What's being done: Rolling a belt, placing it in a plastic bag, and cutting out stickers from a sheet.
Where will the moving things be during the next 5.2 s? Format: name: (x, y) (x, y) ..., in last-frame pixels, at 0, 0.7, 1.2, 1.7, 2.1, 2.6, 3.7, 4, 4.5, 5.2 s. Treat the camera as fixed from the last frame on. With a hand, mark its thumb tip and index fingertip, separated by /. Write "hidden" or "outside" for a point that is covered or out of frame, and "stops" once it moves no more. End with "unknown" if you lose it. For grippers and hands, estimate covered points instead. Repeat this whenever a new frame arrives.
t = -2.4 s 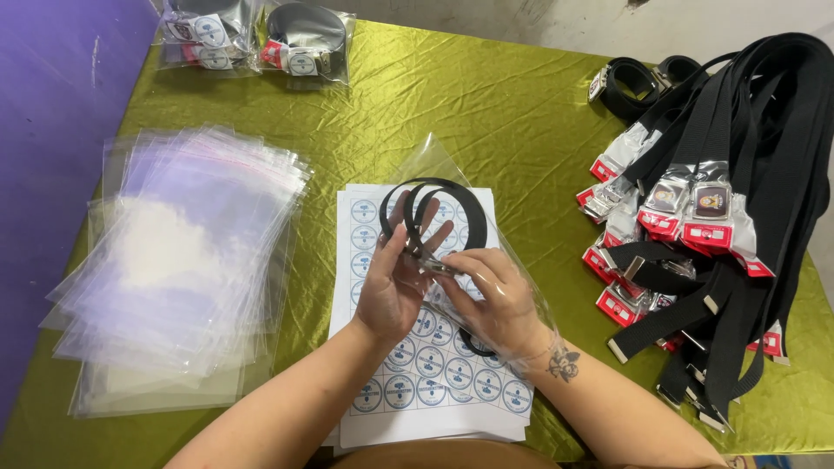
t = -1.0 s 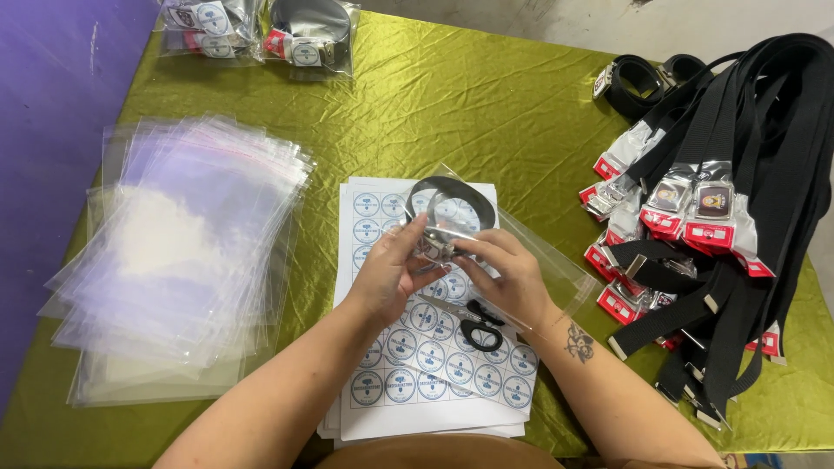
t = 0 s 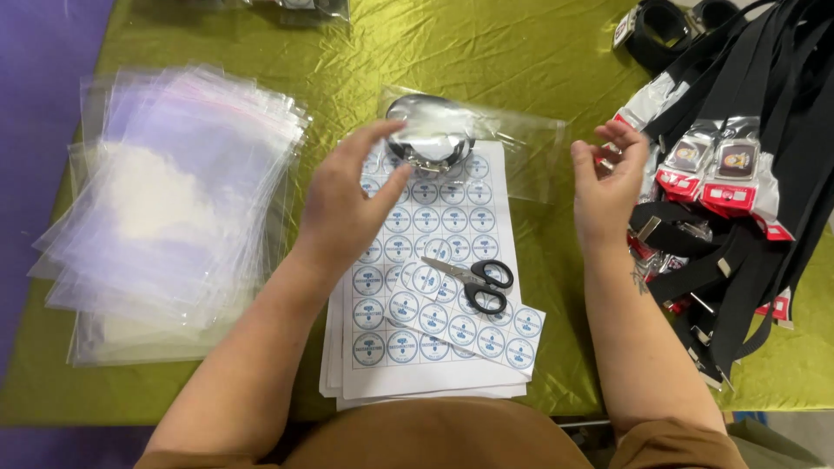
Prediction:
black-handled scissors: (474, 280) (484, 244) (481, 227) (486, 202) (448, 239) (443, 243) (433, 245) (436, 246) (438, 247) (442, 251)
round blue-and-white sticker cutout: (437, 251) (437, 251) (461, 240) (445, 185) (440, 189) (453, 204) (452, 202) stops
round blue-and-white sticker cutout: (427, 279) (427, 279) (444, 260) (414, 208) (401, 207) (412, 207) (414, 217) stops
left hand: (405, 171)/(403, 126) (430, 280)/(433, 227) (447, 245)/(449, 209) (423, 209)/(419, 209) (413, 199)/(408, 201) (419, 213)/(423, 207) (426, 219)/(406, 192) stops
right hand: (577, 143)/(609, 125) (505, 269)/(504, 250) (465, 251)/(479, 231) (476, 239)/(486, 227) (465, 291)/(440, 278) (463, 284)/(442, 278) (453, 282)/(438, 279) (453, 283)/(439, 278) (450, 279)/(440, 283) (445, 279)/(448, 287)

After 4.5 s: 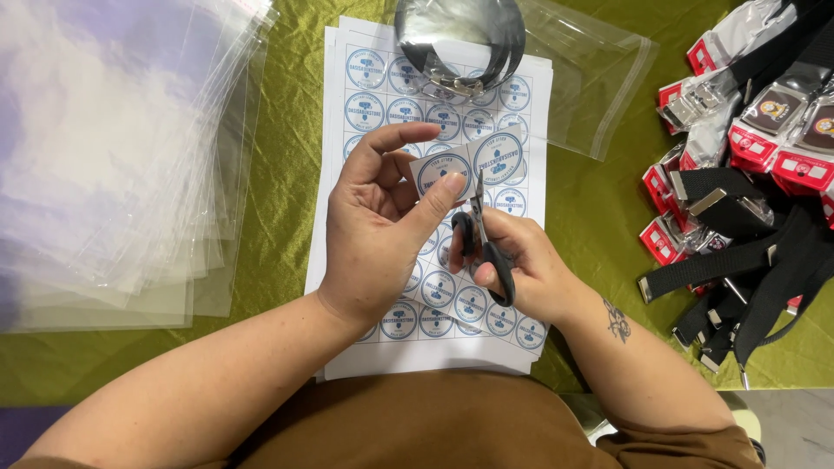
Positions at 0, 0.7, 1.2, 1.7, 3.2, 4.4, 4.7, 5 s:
round blue-and-white sticker cutout: (498, 158) (495, 152) (494, 153) (489, 159) (471, 151) (689, 110) (633, 108) (592, 84)
round blue-and-white sticker cutout: (443, 176) (439, 172) (441, 174) (434, 183) (417, 156) (443, 219) stops
left hand: (456, 179)/(434, 135) (455, 177)/(432, 133) (454, 180)/(439, 144) (443, 173)/(425, 179) (439, 162)/(413, 147) (484, 210)/(491, 190) (457, 194)/(435, 104) (450, 177)/(417, 83)
right hand: (483, 272)/(455, 256) (471, 263)/(464, 260) (462, 257)/(464, 256) (455, 263)/(468, 260) (468, 260)/(473, 254) (697, 131)/(721, 144) (646, 121)/(656, 126) (606, 100)/(605, 85)

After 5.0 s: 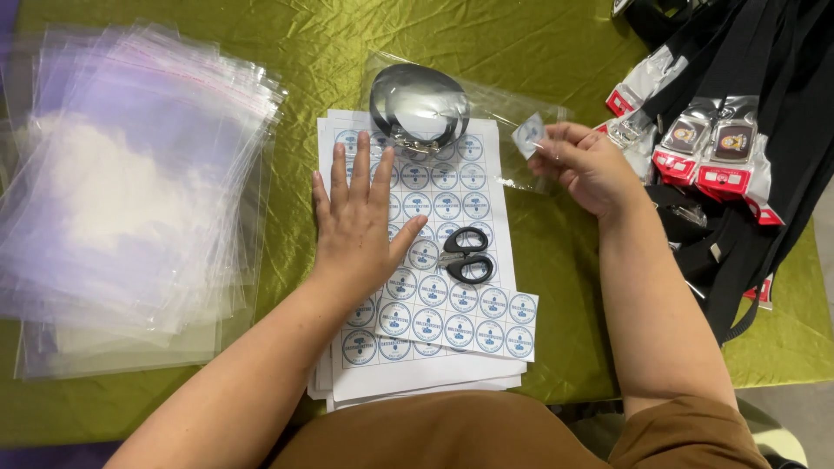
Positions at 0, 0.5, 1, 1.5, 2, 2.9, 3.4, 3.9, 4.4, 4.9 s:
coiled black belt with silver buckle: (418, 109) (418, 109) (415, 117) (417, 119) (412, 142) (440, 127) (436, 134) (437, 133) (433, 135) (430, 135)
clear plastic bag: (465, 121) (460, 127) (462, 132) (462, 131) (452, 119) (471, 69) (472, 60) (479, 59) (472, 60) (448, 97)
round blue-and-white sticker cutout: (529, 135) (443, 158) (424, 166) hidden hidden (480, 147) stops
left hand: (424, 218)/(389, 151) (407, 204)/(367, 145) (407, 207)/(367, 147) (404, 210)/(371, 158) (448, 230)/(437, 198) (404, 64)/(405, 56) (385, 73)/(381, 70) (385, 63)/(377, 58) (371, 69)/(381, 62) (368, 70)/(372, 49)
right hand: (542, 146)/(540, 135) (461, 163)/(456, 151) (443, 176)/(440, 164) (475, 151)/(473, 154) (565, 133)/(560, 135) (516, 97)/(516, 102) (524, 91)/(523, 90) (523, 95)/(546, 88) (519, 99)/(531, 99) (517, 100)/(522, 87)

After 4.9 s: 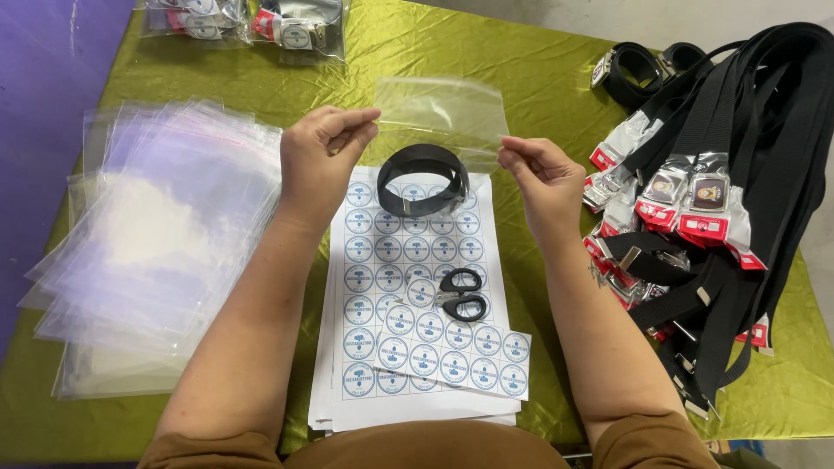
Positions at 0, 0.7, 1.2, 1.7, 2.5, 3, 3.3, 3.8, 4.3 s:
coiled black belt with silver buckle: (422, 180) (419, 194) (416, 164) (426, 190) (414, 155) (435, 161) (437, 157) (376, 38) outside
clear plastic bag: (437, 150) (429, 185) (420, 165) (423, 191) (414, 163) (434, 163) (437, 163) (376, 41) outside
left hand: (374, 129)/(377, 113) (346, 110)/(396, 134) (389, 139)/(406, 140) (402, 156)/(410, 165) (384, 151)/(388, 160) (406, 164)/(396, 155) (411, 164)/(394, 150) (345, 42)/(336, 18) outside
right hand: (501, 152)/(504, 142) (504, 161)/(503, 158) (493, 157)/(484, 166) (462, 178)/(455, 177) (464, 184)/(473, 162) (464, 178)/(463, 170) (466, 174)/(466, 169) (470, 174)/(462, 164) (467, 184)/(460, 173)

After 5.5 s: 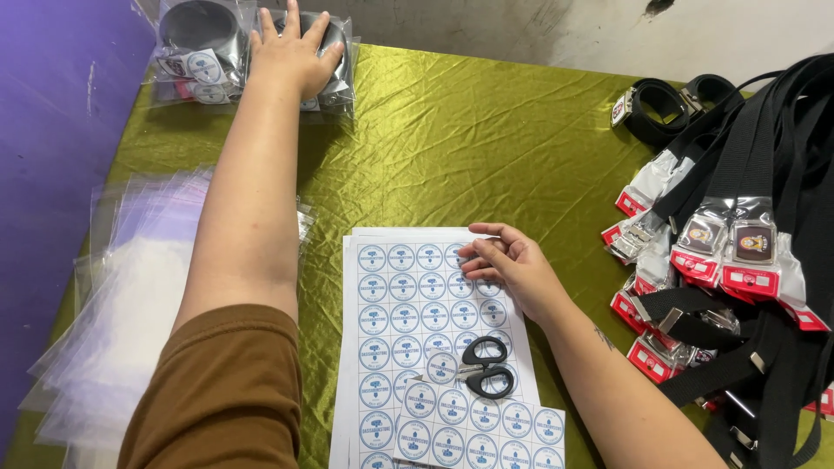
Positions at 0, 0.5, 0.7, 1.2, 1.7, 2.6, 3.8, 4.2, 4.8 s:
coiled black belt with silver buckle: (326, 65) (329, 66) (320, 75) (320, 75) (320, 75) (309, 49) (443, 248) (389, 238) (385, 241)
clear plastic bag: (326, 68) (329, 68) (321, 78) (321, 78) (321, 78) (309, 56) (464, 242) (441, 204) (442, 229)
round blue-and-white sticker cutout: hidden hidden hidden hidden hidden hidden (472, 284) (431, 262) (423, 268)
left hand: (341, 42)/(324, 13) (342, 42)/(326, 14) (342, 22)/outside outside/(300, 78) (324, 174)/(301, 164) (323, 83)/(326, 62) (409, 255)/(400, 236) (350, 235)/(355, 226) (353, 233)/(347, 227)
right hand: (477, 244)/(469, 232) (477, 245)/(469, 232) (477, 245)/(469, 232) (476, 243)/(471, 231) (477, 250)/(473, 236) (475, 244)/(467, 232) (527, 225)/(517, 197) (554, 199)/(545, 189) (565, 215)/(554, 213)

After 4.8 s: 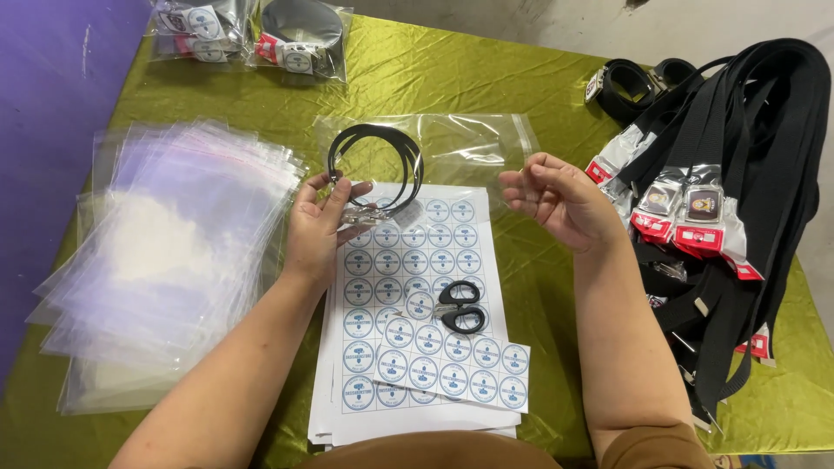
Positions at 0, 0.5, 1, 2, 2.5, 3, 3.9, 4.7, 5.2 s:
coiled black belt with silver buckle: (374, 173) (409, 210) (406, 211) (403, 201) (366, 162) (404, 219) (396, 225) stops
clear plastic bag: (425, 169) (460, 228) (459, 229) (453, 210) (423, 126) (432, 156) (422, 168) (408, 174) (403, 222)
round blue-and-white sticker cutout: (408, 215) (431, 258) (432, 238) (401, 242) (417, 203) (461, 230) (452, 228) (443, 237) (444, 239)
left hand: (345, 178)/(339, 176) (379, 195)/(383, 205) (379, 198)/(386, 206) (374, 193)/(379, 196) (360, 195)/(355, 190) (342, 176)/(362, 163) (354, 181)/(353, 178) (348, 180)/(351, 167) (347, 180)/(350, 180)
right hand: (536, 170)/(527, 168) (487, 256)/(466, 246) (470, 245)/(442, 236) (492, 237)/(459, 219) (478, 175)/(464, 172) (488, 177)/(487, 187) (479, 184)/(489, 169) (478, 188)/(475, 174) (481, 188)/(471, 185)

